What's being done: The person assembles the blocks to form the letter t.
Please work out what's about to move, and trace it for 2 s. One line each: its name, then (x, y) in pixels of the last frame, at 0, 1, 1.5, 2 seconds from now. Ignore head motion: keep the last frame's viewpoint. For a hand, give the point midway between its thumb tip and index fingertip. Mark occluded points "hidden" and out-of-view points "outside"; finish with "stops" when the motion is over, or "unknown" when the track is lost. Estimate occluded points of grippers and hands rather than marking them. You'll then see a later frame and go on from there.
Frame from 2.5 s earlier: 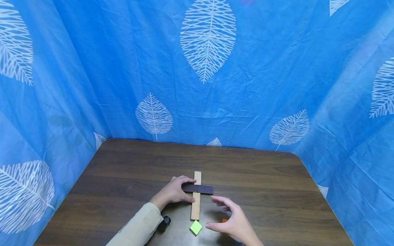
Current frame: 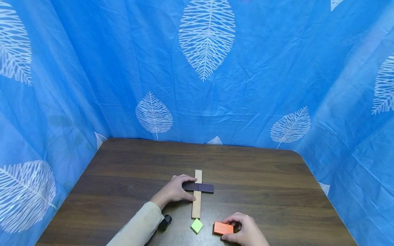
orange rectangular block: (223, 229) (211, 233) stops
right hand: (223, 233) (211, 238) stops

